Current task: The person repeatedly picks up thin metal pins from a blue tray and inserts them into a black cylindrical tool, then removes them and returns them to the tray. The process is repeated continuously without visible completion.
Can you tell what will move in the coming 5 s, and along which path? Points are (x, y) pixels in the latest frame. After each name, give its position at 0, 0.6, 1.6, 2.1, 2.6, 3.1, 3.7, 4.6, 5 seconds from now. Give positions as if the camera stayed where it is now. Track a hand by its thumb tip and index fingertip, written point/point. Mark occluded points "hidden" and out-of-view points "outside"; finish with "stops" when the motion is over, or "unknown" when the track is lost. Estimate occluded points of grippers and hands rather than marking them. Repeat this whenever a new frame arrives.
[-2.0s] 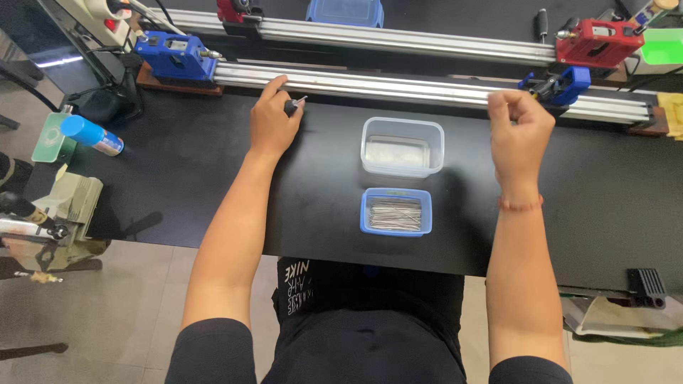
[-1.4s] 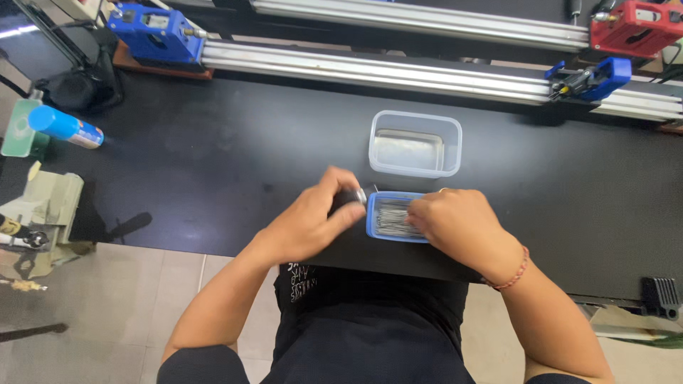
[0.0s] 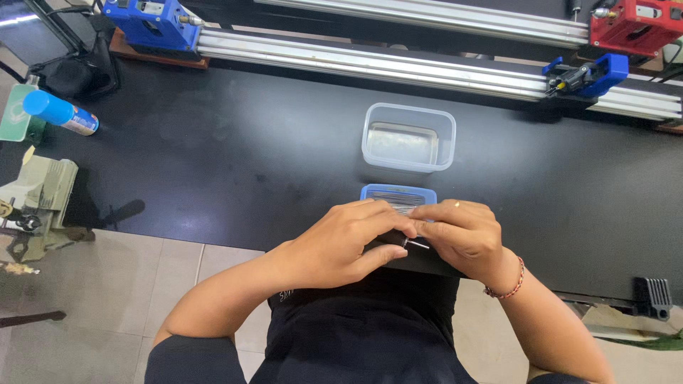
black-handled tool with thin metal shaft: (392, 239) (394, 199) (401, 207) (394, 201) (393, 195) (390, 192) (387, 190) (365, 136) (361, 201)
black oval cylindrical tool: hidden (441, 202) (427, 207) (437, 211) (437, 205) (435, 203) (428, 202) (444, 204) (451, 206)
thin metal pin: (409, 235) (395, 179) (409, 225) (414, 233) (416, 217) hidden hidden hidden hidden
left hand: (405, 249)/(414, 234) (394, 202)/(401, 183) (401, 213)/(413, 194) (410, 209)/(429, 191) (409, 205)/(423, 189) (407, 205)/(434, 175) (402, 205)/(421, 184) (367, 146)/(380, 108) (377, 214)/(385, 181)
right hand: (421, 224)/(411, 232) (447, 213)/(448, 187) (436, 217)/(419, 219) (446, 179)/(452, 247) (452, 173)/(456, 238) (450, 173)/(449, 239) (444, 178)/(432, 236) (405, 211)/(407, 213) (414, 203)/(415, 204)

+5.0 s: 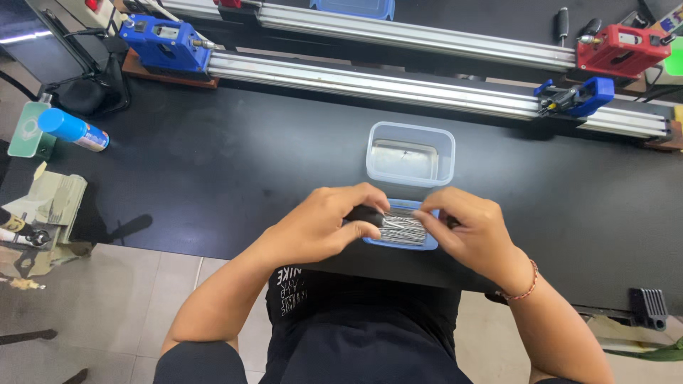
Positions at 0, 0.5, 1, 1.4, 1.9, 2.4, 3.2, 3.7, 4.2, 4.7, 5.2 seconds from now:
black-handled tool with thin metal shaft: (367, 217) (388, 235) (395, 216) (397, 210) (404, 218) (396, 206) (404, 212) (403, 211) (406, 213) (384, 210) (363, 207)
black oval cylindrical tool: (451, 221) (458, 225) (466, 230) (434, 215) (429, 218) (432, 215) (431, 215) (430, 214) (430, 215) (449, 211) (455, 216)
thin metal pin: (403, 210) (427, 210) (404, 196) (403, 193) (412, 237) (416, 236) hidden hidden hidden hidden hidden
left hand: (382, 230)/(390, 198) (402, 254)/(407, 232) (397, 228)/(409, 212) (394, 217)/(405, 199) (403, 227)/(416, 209) (408, 215)/(425, 200) (409, 216)/(422, 180) (406, 215)/(423, 181) (405, 214)/(425, 196) (361, 164)/(389, 129) (374, 216)/(385, 188)
right hand: (416, 219)/(417, 220) (420, 233)/(409, 234) (442, 223)/(451, 201) (435, 218)/(433, 207) (438, 229)/(421, 231) (450, 197)/(442, 236) (429, 220)/(428, 203) (428, 221)/(429, 197) (420, 227)/(430, 203) (431, 194)/(442, 193) (418, 220)/(419, 223)

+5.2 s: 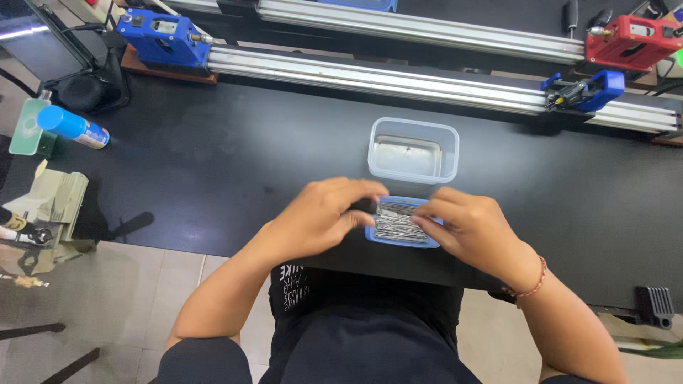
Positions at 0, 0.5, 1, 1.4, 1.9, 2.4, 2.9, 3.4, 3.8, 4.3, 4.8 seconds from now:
black-handled tool with thin metal shaft: (364, 206) (389, 232) (398, 218) (400, 209) (398, 214) (412, 213) (410, 210) (410, 205) (412, 205) (394, 196) (385, 198)
black oval cylindrical tool: (458, 215) (463, 220) (469, 225) (441, 212) (425, 216) (438, 212) (433, 212) (435, 210) (437, 208) (432, 208) (471, 190)
thin metal pin: hidden (431, 208) (412, 197) (405, 191) (411, 198) (416, 234) (413, 224) hidden hidden hidden hidden
left hand: (375, 215)/(387, 186) (402, 253)/(410, 231) (402, 230)/(413, 215) (396, 217)/(409, 199) (400, 222)/(412, 203) (411, 216)/(431, 193) (406, 207)/(427, 177) (412, 206)/(430, 167) (410, 208)/(427, 192) (406, 206)/(421, 197) (383, 174)/(413, 128)
right hand: (420, 218)/(421, 221) (422, 232)/(415, 234) (448, 217)/(455, 195) (440, 222)/(439, 203) (433, 224)/(427, 208) (452, 191)/(443, 250) (442, 192)/(446, 246) (438, 201)/(433, 220) (431, 219)/(436, 194) (420, 224)/(425, 197) (449, 189)/(461, 185)

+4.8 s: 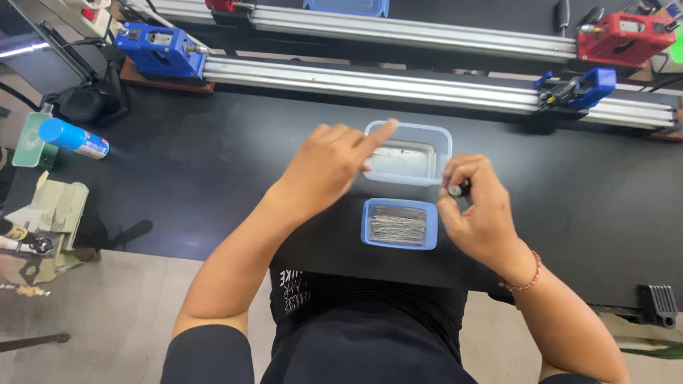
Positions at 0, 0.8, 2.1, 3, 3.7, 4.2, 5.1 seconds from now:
black-handled tool with thin metal shaft: (375, 200) (359, 203) (384, 233) (393, 208) (399, 194) (396, 193) (400, 207)
black oval cylindrical tool: (460, 190) hidden hidden (434, 212) (446, 199) (445, 192) (423, 207)
thin metal pin: hidden hidden (427, 208) (398, 192) hidden hidden hidden
left hand: (373, 176)/(399, 130) (373, 217)/(382, 175) (398, 255)/(403, 231) (390, 215)/(403, 198) (401, 203)/(412, 187) (397, 201)/(407, 182) (398, 214)/(415, 193)
right hand: (438, 189)/(449, 185) (410, 223)/(416, 230) (418, 232)/(406, 236) (434, 219)/(435, 195) (460, 189)/(454, 191) (452, 201)/(469, 180) (436, 210)/(420, 205)

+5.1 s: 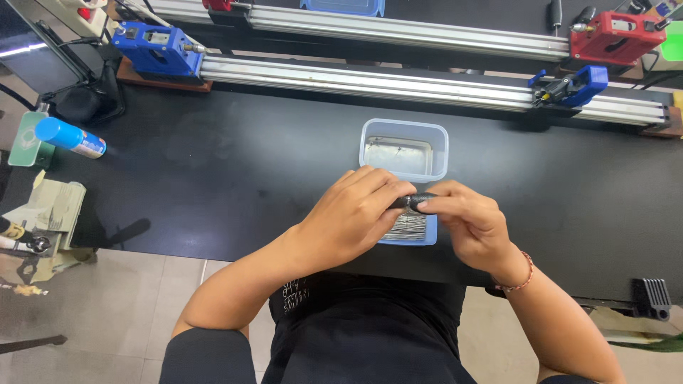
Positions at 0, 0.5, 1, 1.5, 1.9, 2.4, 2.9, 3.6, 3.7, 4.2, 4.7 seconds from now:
black-handled tool with thin metal shaft: (400, 202) (410, 201) (404, 202) (402, 202) (400, 198) (402, 202) (361, 154) (365, 218) (371, 227) (387, 230) (390, 202)
black oval cylindrical tool: (423, 202) (435, 202) (431, 205) (429, 207) (427, 200) (429, 204) (437, 214) (450, 227) (449, 226) (443, 220) (438, 214)
thin metal pin: hidden (417, 222) (413, 220) (412, 217) (411, 191) hidden hidden hidden hidden hidden hidden
thin metal pin: hidden hidden hidden hidden hidden hidden hidden hidden (401, 226) (400, 206) (400, 187)
left hand: (398, 209)/(415, 187) (406, 205)/(426, 182) (403, 197)/(420, 162) (403, 199)/(419, 161) (399, 201)/(417, 181) (397, 202)/(419, 188) (360, 164)/(379, 118) (378, 226)/(389, 206) (386, 235)/(396, 221) (398, 244)/(408, 229) (392, 212)/(403, 195)
right hand: (436, 204)/(419, 200) (448, 184)/(443, 242) (435, 194)/(426, 230) (432, 195)/(430, 225) (424, 215)/(428, 189) (417, 216)/(426, 192) (423, 193)/(429, 187) (417, 215)/(416, 215) (417, 226)/(405, 229) (422, 217)/(411, 222) (432, 228)/(434, 219)

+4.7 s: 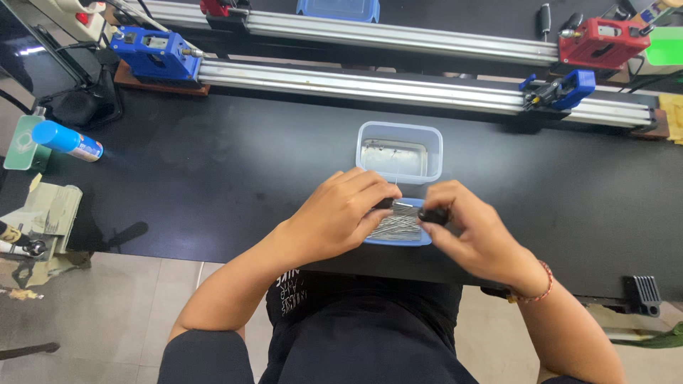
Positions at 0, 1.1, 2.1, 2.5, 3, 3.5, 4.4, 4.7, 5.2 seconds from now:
black-handled tool with thin metal shaft: (386, 203) (404, 203) (403, 205) (401, 202) (399, 205) (384, 205) (357, 207) (373, 238) (387, 228)
black oval cylindrical tool: (433, 214) (429, 204) (429, 207) (427, 205) (426, 208) (452, 188) (436, 214) hidden hidden
thin metal pin: (396, 188) (410, 219) (412, 211) (412, 192) hidden hidden hidden hidden hidden
thin metal pin: hidden hidden hidden hidden hidden hidden hidden (399, 230) (421, 205)
left hand: (389, 213)/(399, 196) (403, 206)/(421, 183) (404, 200)/(421, 167) (400, 203)/(417, 183) (395, 204)/(417, 192) (361, 165)/(389, 132) (368, 218)/(382, 186) (390, 253)/(395, 235) (397, 245)/(406, 229)
right hand: (428, 228)/(429, 219) (443, 181)/(444, 240) (432, 193)/(427, 232) (422, 218)/(431, 192) (413, 219)/(422, 196) (439, 187)/(447, 180) (409, 217)/(406, 215) (409, 235)/(397, 235) (423, 221)/(407, 228)

